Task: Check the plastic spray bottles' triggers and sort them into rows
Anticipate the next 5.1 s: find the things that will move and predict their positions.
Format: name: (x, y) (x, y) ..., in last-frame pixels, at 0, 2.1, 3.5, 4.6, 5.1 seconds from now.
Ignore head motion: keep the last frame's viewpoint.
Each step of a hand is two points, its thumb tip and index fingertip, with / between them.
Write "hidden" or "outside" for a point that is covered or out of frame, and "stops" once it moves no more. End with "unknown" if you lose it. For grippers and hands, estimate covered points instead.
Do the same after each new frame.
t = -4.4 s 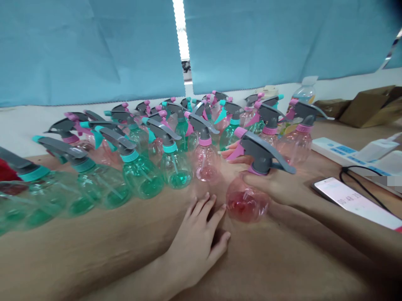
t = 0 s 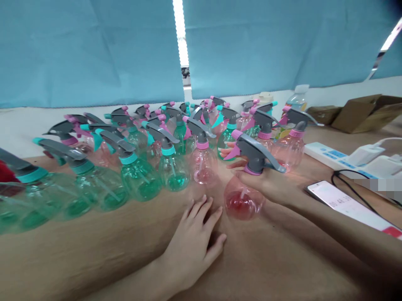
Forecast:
pink spray bottle with grey trigger head: (247, 184) (251, 186) (240, 166) (233, 150) (234, 147)
left hand: (222, 237)/(222, 212) (221, 235)/(221, 210) (220, 233)/(221, 209) (219, 233)/(222, 209) (225, 232)/(234, 213)
right hand: (235, 172)/(234, 179) (234, 169)/(233, 173) (236, 172)/(242, 159) (234, 155)/(242, 138) (266, 148)/(272, 139)

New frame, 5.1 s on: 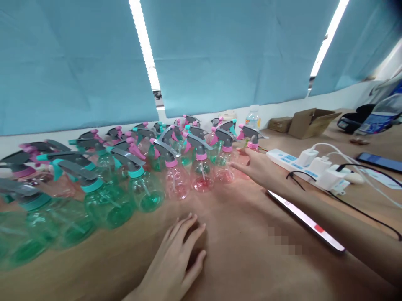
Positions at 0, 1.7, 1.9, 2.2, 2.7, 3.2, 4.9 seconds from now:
pink spray bottle with grey trigger head: (225, 158) (225, 227) (224, 220) (220, 210) (220, 202) (219, 200) (217, 199)
left hand: (198, 250)/(206, 228) (239, 271)/(221, 209) (220, 268)/(209, 210) (209, 263)/(203, 212) (203, 251)/(199, 214) (205, 250)/(200, 218) (205, 247)/(196, 214)
right hand: (230, 163)/(236, 153) (201, 211)/(199, 197) unknown

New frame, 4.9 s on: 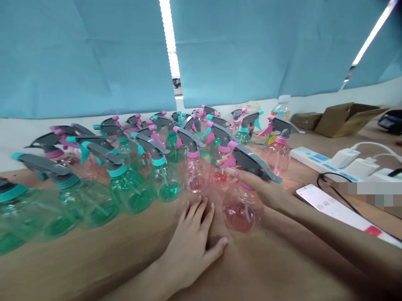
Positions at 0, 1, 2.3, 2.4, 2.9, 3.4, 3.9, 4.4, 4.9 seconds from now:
right hand: (233, 175)/(227, 166) (235, 187)/(229, 173) (225, 174)/(220, 167) (224, 174)/(218, 165) (227, 173)/(222, 171) (229, 186)/(225, 179) (229, 176)/(225, 169) (232, 180)/(227, 169) (228, 175)/(225, 171)

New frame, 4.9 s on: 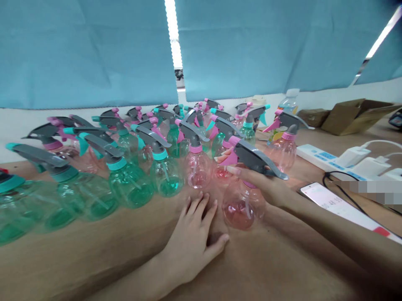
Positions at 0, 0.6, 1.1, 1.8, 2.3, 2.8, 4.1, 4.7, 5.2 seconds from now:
pink spray bottle with grey trigger head: (246, 190) (247, 190) (248, 190) (248, 191) (248, 191) (247, 191) (285, 207) (261, 153) (254, 146)
right hand: (231, 170)/(228, 167) (231, 170)/(230, 170) (233, 171)/(231, 172) (222, 175)/(218, 162) (235, 182)/(233, 178) (236, 181)/(232, 177) (273, 214)/(266, 179) (253, 153)/(260, 147) (248, 148)/(256, 142)

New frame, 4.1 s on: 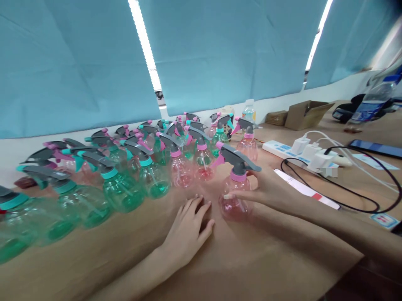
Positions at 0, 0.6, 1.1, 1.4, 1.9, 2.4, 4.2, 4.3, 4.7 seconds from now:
pink spray bottle with grey trigger head: (237, 186) (228, 152) (224, 148) stops
pink spray bottle with grey trigger head: (248, 143) (248, 143) (248, 143) (248, 143) (247, 143) (257, 157) hidden hidden (208, 190)
left hand: (211, 221)/(211, 206) (222, 216)/(223, 201) (224, 210)/(226, 196) (225, 205)/(228, 193) (231, 201)/(235, 190) (229, 206)/(234, 194) (190, 233)/(193, 215) stops
right hand: (231, 194)/(226, 170) (222, 153)/(228, 148) (220, 150)/(226, 145) (237, 155)/(238, 150) (241, 140)/(242, 138) (252, 152)/(252, 150) unknown

